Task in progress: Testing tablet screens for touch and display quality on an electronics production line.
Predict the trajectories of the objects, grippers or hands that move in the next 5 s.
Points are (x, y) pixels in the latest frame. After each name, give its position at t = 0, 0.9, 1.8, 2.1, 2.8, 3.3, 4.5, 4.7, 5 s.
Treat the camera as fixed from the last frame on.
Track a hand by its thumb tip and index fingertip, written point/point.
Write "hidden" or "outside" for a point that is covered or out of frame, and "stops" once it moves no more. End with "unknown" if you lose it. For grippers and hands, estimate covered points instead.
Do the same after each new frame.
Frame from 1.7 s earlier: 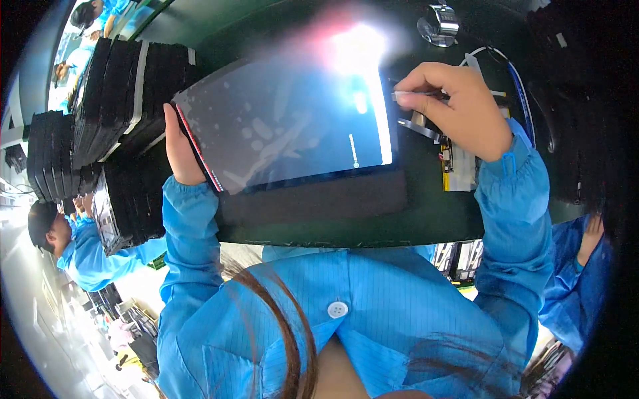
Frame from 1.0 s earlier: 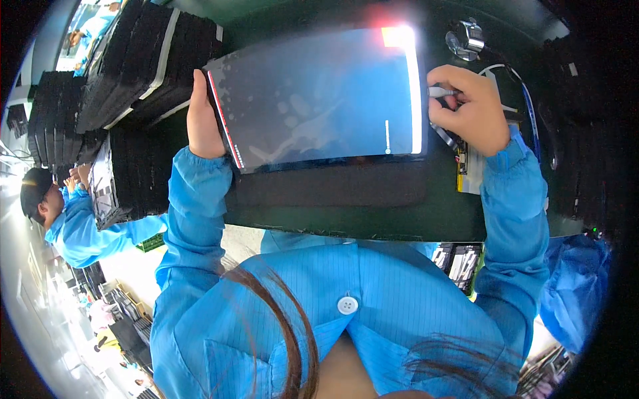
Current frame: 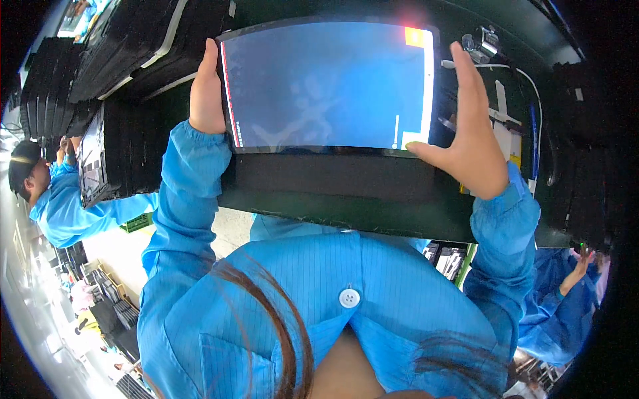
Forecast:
tablet screen panel: (329, 86) (326, 88) (321, 90) (314, 92) (297, 180) (313, 153) (303, 147) (293, 116) outside
blue pen: (534, 135) (534, 135) (534, 135) (534, 135) (538, 122) (526, 160) (467, 176) (503, 168) (455, 45)
black foam pad: (334, 175) (334, 175) (334, 175) (334, 175) (334, 175) (334, 175) (334, 175) (350, 134) (364, 1)
left hand: (211, 45)/(256, 43) (216, 44)/(254, 44) (216, 42)/(253, 40) (223, 45)/(249, 41) (272, 180)/(294, 187) (268, 155)/(294, 132) (330, 172)/(352, 158) (333, 128)/(352, 115) (353, 6)/outside
right hand: (420, 135)/(451, 50) (500, 110)/(501, 110) (473, 132)/(484, 125) (468, 132)/(480, 120) (537, 134)/(542, 112) (532, 146)/(515, 111) (439, 130)/(457, 144) (457, 100)/(472, 105) (469, 35)/(467, 18)

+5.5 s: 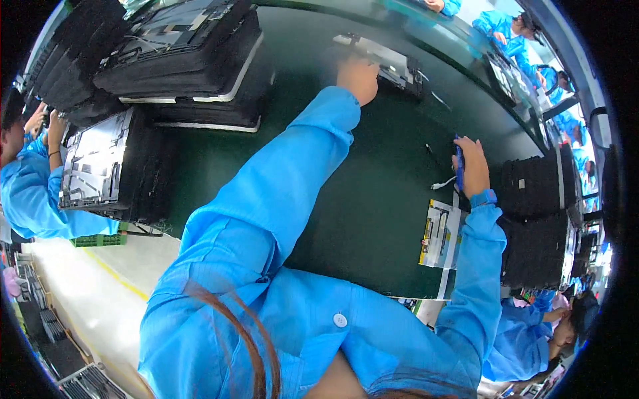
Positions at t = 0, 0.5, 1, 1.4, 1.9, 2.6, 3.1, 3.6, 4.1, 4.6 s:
tablet screen panel: (384, 62) (318, 49) stops
tablet screen panel: (97, 162) (97, 162) (97, 162) (97, 162) (97, 162) (95, 160) (271, 223) (352, 209) (329, 270) (342, 288)
blue pen: (459, 165) (439, 143) stops
black foam pad: (386, 80) (318, 64) stops
black foam pad: hidden hidden hidden hidden hidden (117, 179) (265, 221) (326, 197) (316, 219) (347, 197)
left hand: (371, 79)/(374, 73) (408, 121)/(404, 118) (429, 153)/(423, 147) (435, 150)/(424, 142) (327, 282)/(331, 272) (53, 174)/(49, 162) (164, 252)/(184, 224) (240, 192)/(240, 177) (198, 226)/(175, 248) (271, 284)/(296, 313)
right hand: (459, 156)/(459, 141) (454, 160)/(458, 127) (447, 182)/(447, 170) (459, 193)/(460, 189) (404, 157)/(399, 146) (132, 170)/(150, 159) (357, 249)/(344, 217) (421, 247)/(410, 234) (424, 268)/(406, 254) (417, 284)/(440, 246)

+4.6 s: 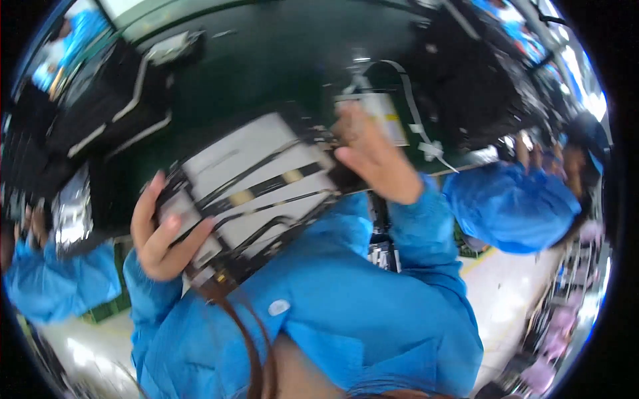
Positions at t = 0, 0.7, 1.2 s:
tablet screen panel: (255, 195) (250, 205) (246, 145)
left hand: (199, 223)/(199, 219) (194, 200)/(175, 193) (199, 144)/(204, 145)
right hand: (336, 162)/(335, 117) (347, 167)/(296, 127) (333, 92)/(332, 87)

